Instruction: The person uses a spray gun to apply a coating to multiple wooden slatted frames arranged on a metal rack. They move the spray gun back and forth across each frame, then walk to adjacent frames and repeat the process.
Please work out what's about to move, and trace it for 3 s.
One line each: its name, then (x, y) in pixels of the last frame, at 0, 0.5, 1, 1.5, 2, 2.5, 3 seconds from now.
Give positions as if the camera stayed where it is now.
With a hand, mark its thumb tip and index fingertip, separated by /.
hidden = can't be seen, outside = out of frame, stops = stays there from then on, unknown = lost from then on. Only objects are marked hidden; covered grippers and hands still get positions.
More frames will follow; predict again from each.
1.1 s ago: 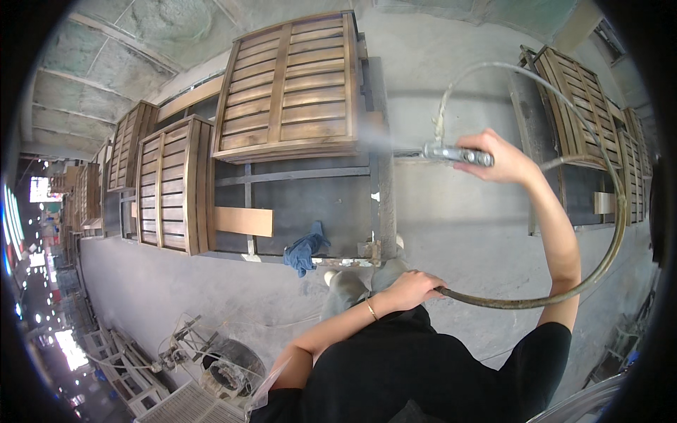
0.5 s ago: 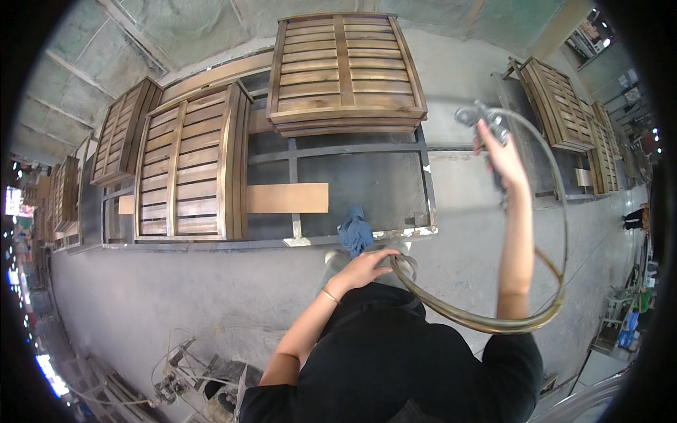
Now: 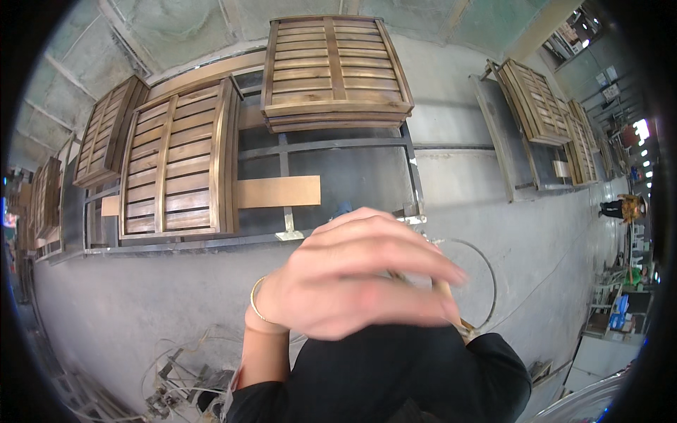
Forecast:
metal spray gun: hidden hidden hidden (427, 321) (428, 326) (418, 328) (414, 331)
yellowish spray hose: (463, 326) (425, 288) (423, 300) (421, 300) (430, 298) stops
right hand: (417, 248)/(421, 249) (400, 305)/(401, 310) (395, 322)/(393, 328) (423, 321)/(422, 325) (424, 325)/(420, 328) (415, 325)/(410, 329) (411, 328)/(408, 332)

